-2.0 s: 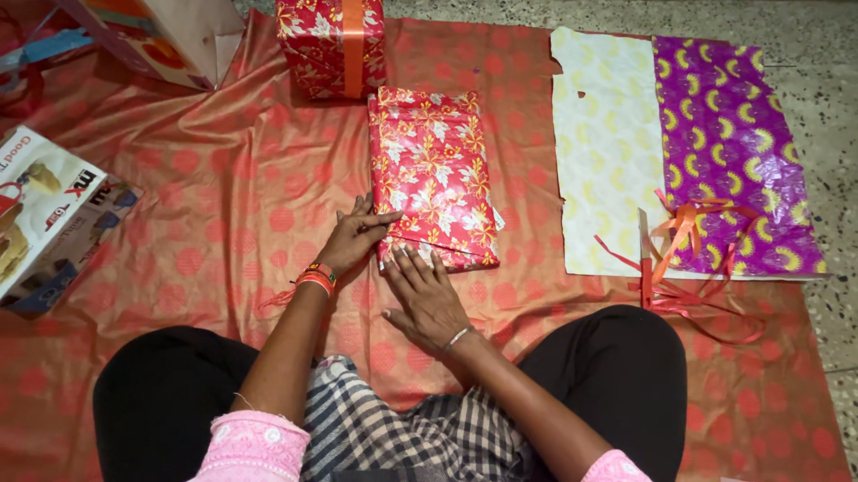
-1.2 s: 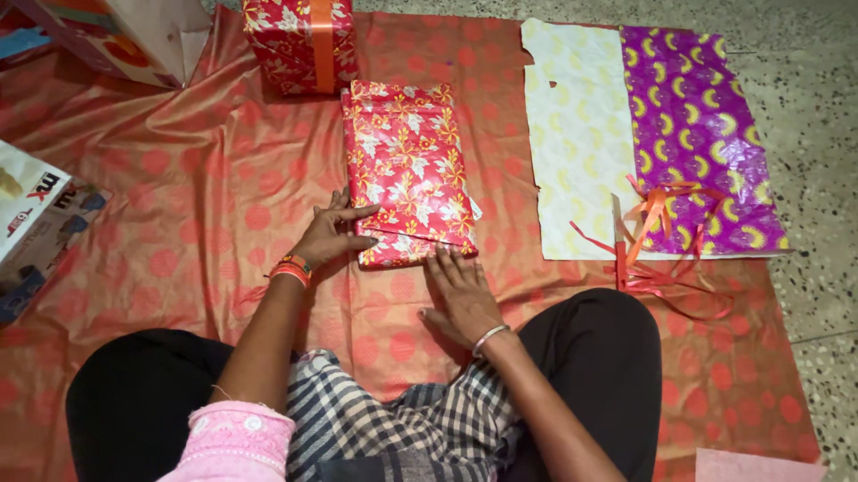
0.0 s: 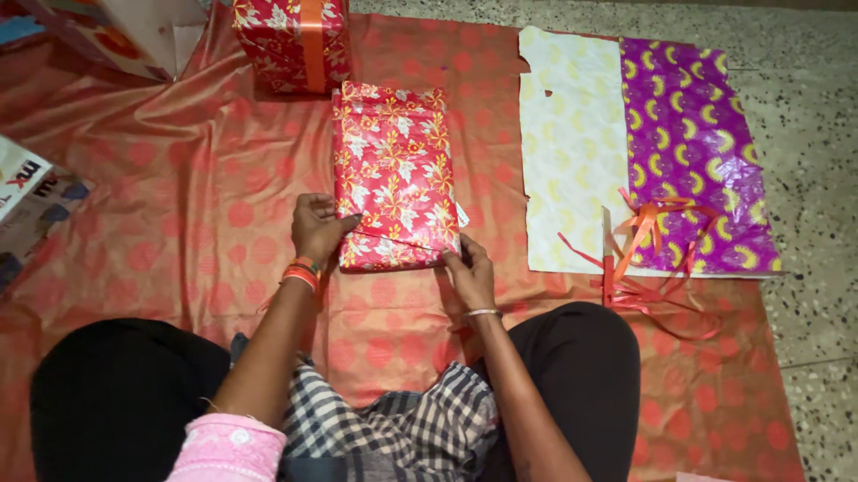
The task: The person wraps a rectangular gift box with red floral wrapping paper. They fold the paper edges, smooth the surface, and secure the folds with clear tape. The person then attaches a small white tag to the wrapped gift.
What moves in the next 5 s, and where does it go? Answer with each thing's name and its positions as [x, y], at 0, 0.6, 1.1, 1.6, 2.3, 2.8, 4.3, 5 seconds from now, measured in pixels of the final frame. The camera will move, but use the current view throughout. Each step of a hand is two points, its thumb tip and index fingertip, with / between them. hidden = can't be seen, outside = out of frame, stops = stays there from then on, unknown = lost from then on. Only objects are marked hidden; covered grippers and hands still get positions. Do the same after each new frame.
flat red floral wrapped package: [395, 177] [375, 204] [368, 201] [368, 208] [375, 206] [368, 209] [392, 205] [392, 205]
left hand: [359, 215]/[330, 198] [339, 243]/[312, 204] [367, 264]/[351, 228] [390, 286]/[384, 238] [361, 286]/[358, 237] [358, 284]/[326, 223] [427, 220]/[418, 179] [394, 188]/[373, 147]
right hand: [449, 250]/[456, 234] [435, 270]/[445, 240] [416, 286]/[414, 252] [407, 298]/[404, 262] [416, 271]/[417, 236] [408, 270]/[415, 240] [348, 276]/[361, 243] [366, 268]/[375, 234]

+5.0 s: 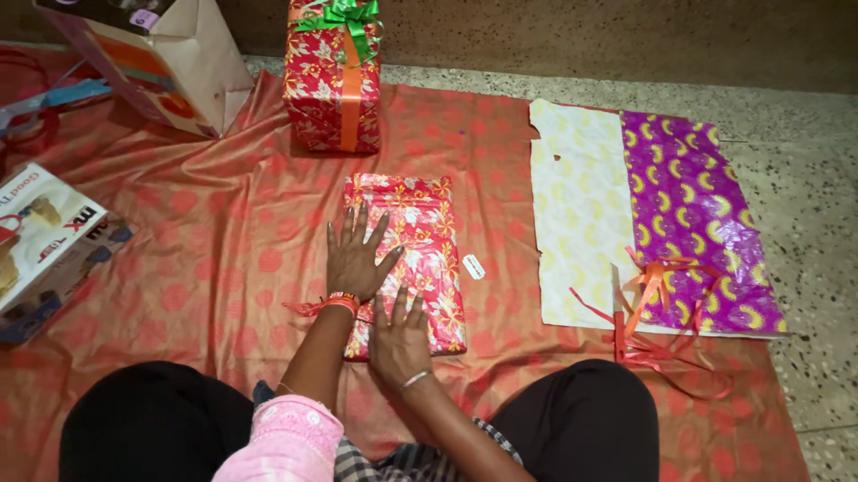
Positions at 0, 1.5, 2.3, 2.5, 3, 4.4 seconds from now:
red gift box with green bow: [332, 72] [332, 72] [332, 72] [332, 72] [332, 72] [425, 76]
right hand: [372, 326]/[382, 293] [402, 250]/[416, 220] [466, 146]/[472, 140] [468, 152]/[473, 145] [325, 126]/[377, 79] [387, 132]/[458, 100]

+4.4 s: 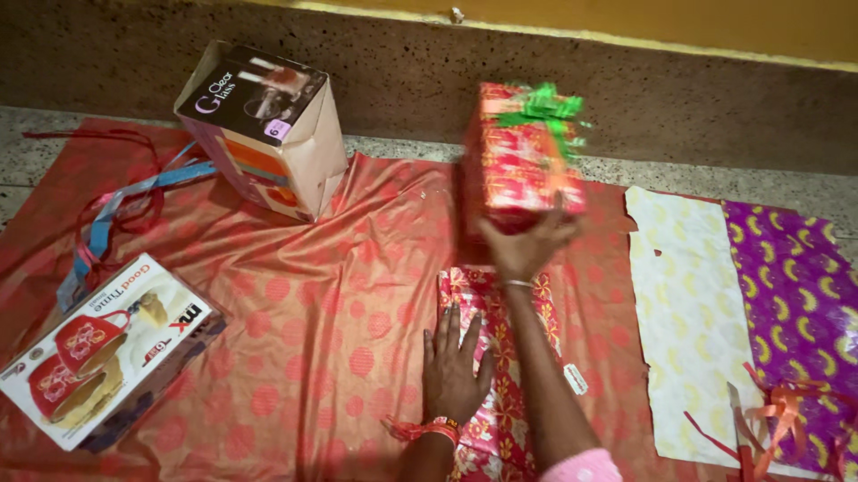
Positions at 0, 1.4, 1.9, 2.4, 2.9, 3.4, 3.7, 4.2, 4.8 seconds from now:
red gift box with green bow: [526, 163] [622, 204] stops
piece of clear tape: [424, 194] [424, 194] [424, 194] [424, 194] [416, 185] [440, 235] [468, 343] [477, 368] [471, 357]
left hand: [488, 349]/[473, 314] [473, 344]/[471, 313] [433, 215]/[419, 198] [428, 192]/[417, 192] [412, 182]/[410, 186] [425, 227]/[439, 236] [455, 342]/[468, 342] [454, 365]/[458, 350] [463, 367]/[468, 359]
right hand: [481, 220]/[563, 191] [479, 335]/[483, 301] [483, 330]/[488, 299] [483, 328]/[488, 298] [482, 329]/[486, 297] [482, 331]/[487, 298] [480, 337]/[486, 298] [491, 392]/[488, 366] [479, 371]/[479, 362]

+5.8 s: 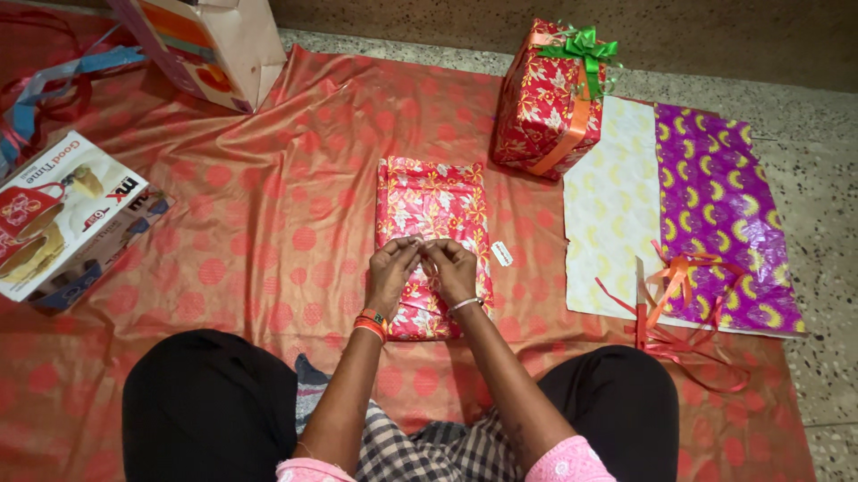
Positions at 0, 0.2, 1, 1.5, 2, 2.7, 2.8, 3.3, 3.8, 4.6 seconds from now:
piece of clear tape: [422, 242] [423, 244] [426, 241] [423, 243] [423, 244] [426, 246] [425, 247] [425, 245] [427, 251] [441, 260]
left hand: [413, 245]/[418, 239] [416, 249]/[419, 240] [416, 245]/[416, 241] [416, 246]/[418, 243] [417, 247]/[421, 243] [418, 248]/[421, 246] [418, 248]/[421, 246] [419, 246]/[421, 249] [418, 246]/[419, 245] [435, 267]/[441, 265]
right hand: [429, 244]/[425, 245] [432, 244]/[428, 244] [427, 252]/[426, 237] [427, 257]/[428, 241] [427, 249]/[427, 243] [430, 248]/[431, 243] [430, 247]/[431, 244] [433, 253]/[433, 243] [458, 274]/[453, 260] [456, 271]/[452, 255]

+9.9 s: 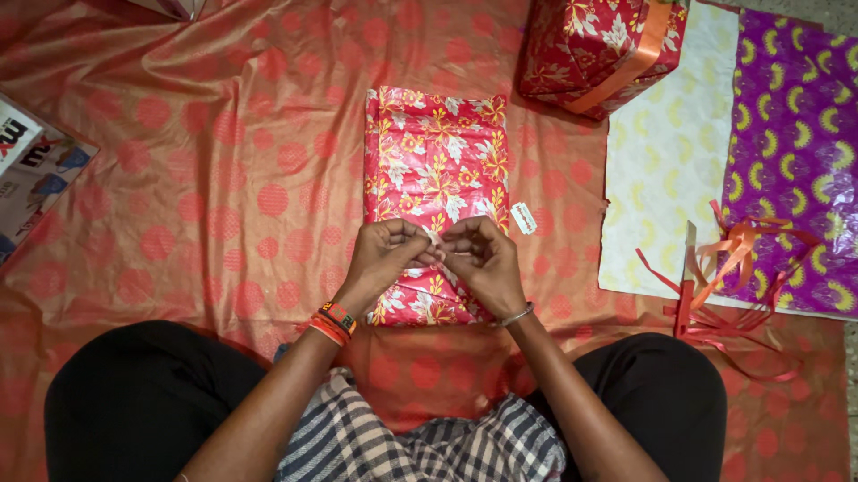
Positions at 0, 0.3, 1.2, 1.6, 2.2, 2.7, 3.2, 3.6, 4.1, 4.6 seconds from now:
left hand: [424, 237]/[429, 241] [424, 237]/[430, 240] [430, 239]/[431, 237] [428, 245]/[431, 243] [430, 252]/[430, 253] [428, 251]/[435, 247] [429, 249]/[434, 249] [431, 249]/[435, 249] [433, 250]/[436, 248] [436, 258]/[434, 254]
right hand: [444, 254]/[452, 232] [441, 251]/[444, 241] [443, 244]/[444, 242] [441, 246]/[442, 240] [482, 211]/[485, 219] [452, 245]/[442, 245] [455, 243]/[445, 244] [457, 234]/[455, 228] [449, 247]/[445, 239] [446, 249]/[454, 244]

